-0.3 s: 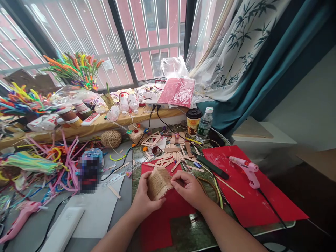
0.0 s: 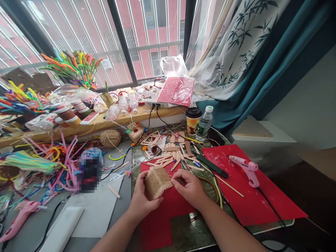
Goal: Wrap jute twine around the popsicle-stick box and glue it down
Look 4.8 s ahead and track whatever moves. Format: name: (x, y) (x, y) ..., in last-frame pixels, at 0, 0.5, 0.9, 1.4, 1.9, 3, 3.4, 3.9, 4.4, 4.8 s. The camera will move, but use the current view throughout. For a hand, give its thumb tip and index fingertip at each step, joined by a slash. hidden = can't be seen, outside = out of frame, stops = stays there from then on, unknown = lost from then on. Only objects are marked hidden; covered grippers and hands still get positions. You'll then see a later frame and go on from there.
twine-wrapped popsicle-stick box: (157, 183) (160, 183) (160, 188) (159, 190) (159, 186) (153, 187) (154, 187) (159, 182) (157, 182) (159, 184)
strand of jute twine: (172, 179) (169, 184) (169, 186) (169, 189) (166, 193) (167, 182) (167, 181) (166, 183) (169, 182) (169, 184)
left hand: (159, 195)/(148, 173) (164, 201)/(157, 174) (159, 206)/(160, 187) (160, 206)/(160, 198) (164, 196)/(159, 168) (148, 193)/(147, 177) (149, 193)/(148, 177) (163, 192)/(161, 166) (161, 194)/(150, 168) (165, 198)/(154, 172)
right hand: (173, 180)/(173, 183) (170, 186)/(172, 186) (169, 191)/(173, 192) (169, 195)/(173, 196) (166, 196)/(168, 198) (168, 184)/(169, 186) (167, 183)/(168, 185) (168, 184)/(168, 187) (169, 183)/(170, 186) (169, 184)/(171, 187)

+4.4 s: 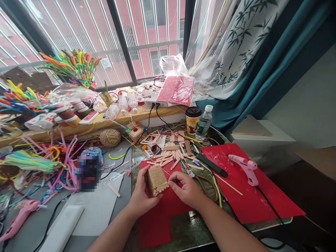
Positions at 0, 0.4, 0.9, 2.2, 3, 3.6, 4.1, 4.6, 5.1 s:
twine-wrapped popsicle-stick box: (156, 181) (159, 182) (159, 182) (152, 190) (154, 187) (150, 185) (151, 184) (156, 187) (155, 187)
strand of jute twine: (169, 181) (169, 183) (166, 186) stops
left hand: (161, 192)/(150, 167) (164, 196)/(153, 171) (164, 197)/(159, 170) (145, 209)/(141, 181) (157, 199)/(154, 174) (152, 196)/(143, 172) (154, 199)/(143, 174) (161, 205)/(149, 172) (155, 192)/(152, 174)
right hand: (169, 182)/(170, 185) (169, 183)/(171, 186) (168, 188)/(168, 190) (167, 191)/(168, 192) (166, 190)/(166, 193) (168, 186)/(169, 190) (165, 188)/(173, 196) (165, 188)/(169, 195) (165, 191)/(169, 197)

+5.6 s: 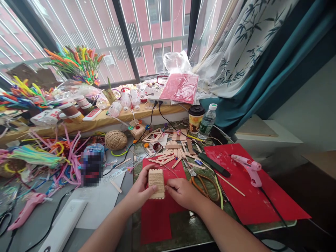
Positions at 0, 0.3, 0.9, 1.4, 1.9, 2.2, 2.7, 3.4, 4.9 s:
twine-wrapped popsicle-stick box: (156, 184) (159, 186) (156, 181) (155, 182) (155, 181) (157, 178) (159, 174) (162, 174) (156, 174)
strand of jute twine: (166, 185) (166, 185) (169, 182) (169, 180) (168, 178) stops
left hand: (156, 185)/(154, 166) (166, 202)/(165, 165) (155, 192)/(148, 167) (152, 198)/(151, 173) (148, 186)/(150, 172) (157, 182)/(154, 170) (163, 185)/(157, 162) (164, 189)/(157, 163) (152, 185)/(150, 164)
right hand: (165, 188)/(170, 195) (166, 188)/(171, 195) (169, 183)/(172, 192) (169, 180)/(170, 185) (168, 179)/(169, 182) (169, 179)/(169, 182) (169, 177)/(167, 180) (170, 178)/(172, 179) (171, 180)/(168, 182)

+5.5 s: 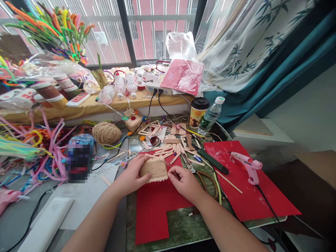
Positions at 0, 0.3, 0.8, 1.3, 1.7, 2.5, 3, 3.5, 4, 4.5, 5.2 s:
twine-wrapped popsicle-stick box: (154, 170) (157, 169) (154, 168) (154, 171) (159, 174) (158, 172) (157, 173) (151, 164) (153, 164) (155, 165) (155, 166)
strand of jute twine: (169, 174) (167, 175) (169, 176) (169, 178) (171, 179) (168, 179) (165, 181) (171, 173) (170, 172) stops
left hand: (152, 173)/(153, 159) (161, 183)/(159, 159) (156, 182)/(149, 158) (154, 185)/(149, 159) (159, 192)/(156, 163) (157, 187)/(153, 159) (153, 177)/(151, 160) (145, 171)/(146, 156) (145, 171)/(144, 152) (148, 173)/(147, 154) (152, 173)/(149, 155)
right hand: (170, 175)/(169, 178) (168, 177)/(168, 179) (169, 175)/(176, 186) (169, 178)/(171, 187) (169, 180)/(168, 180) (169, 179)/(170, 183) (167, 182)/(166, 184) (173, 174)/(174, 177) (171, 171)/(170, 170) (172, 171)/(167, 169) (171, 173)/(167, 173)

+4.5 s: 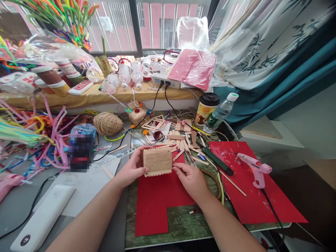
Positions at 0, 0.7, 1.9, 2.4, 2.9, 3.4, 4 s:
left hand: (150, 168)/(150, 149) (154, 169)/(152, 150) (165, 172)/(164, 147) (162, 174)/(159, 148) (162, 177)/(161, 151) (163, 177)/(163, 152) (161, 177)/(157, 150)
right hand: (175, 168)/(170, 165) (174, 169)/(169, 170) (174, 168)/(171, 170) (175, 170)/(172, 172) (176, 168)/(173, 170) (179, 165)/(177, 168) (175, 168)/(173, 171)

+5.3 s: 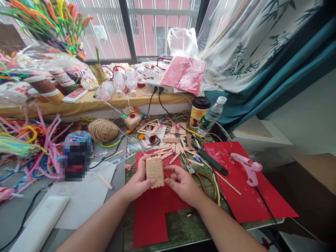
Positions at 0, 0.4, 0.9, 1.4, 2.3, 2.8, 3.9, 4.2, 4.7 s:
twine-wrapped popsicle-stick box: (155, 172) (154, 171) (157, 167) (156, 166) (153, 163) (155, 164) (160, 163) (158, 161) (154, 159)
left hand: (155, 178)/(154, 158) (156, 176)/(154, 156) (158, 171)/(155, 153) (159, 176)/(154, 152) (143, 167)/(142, 151) (141, 168)/(144, 152) (155, 169)/(154, 156) (153, 167)/(151, 155) (154, 169)/(143, 154)
right hand: (165, 179)/(164, 171) (163, 180)/(166, 181) (163, 177)/(166, 180) (164, 177)/(163, 181) (167, 174)/(169, 178) (165, 179)/(160, 170) (166, 176)/(165, 166) (166, 175)/(168, 165) (163, 178)/(166, 180)

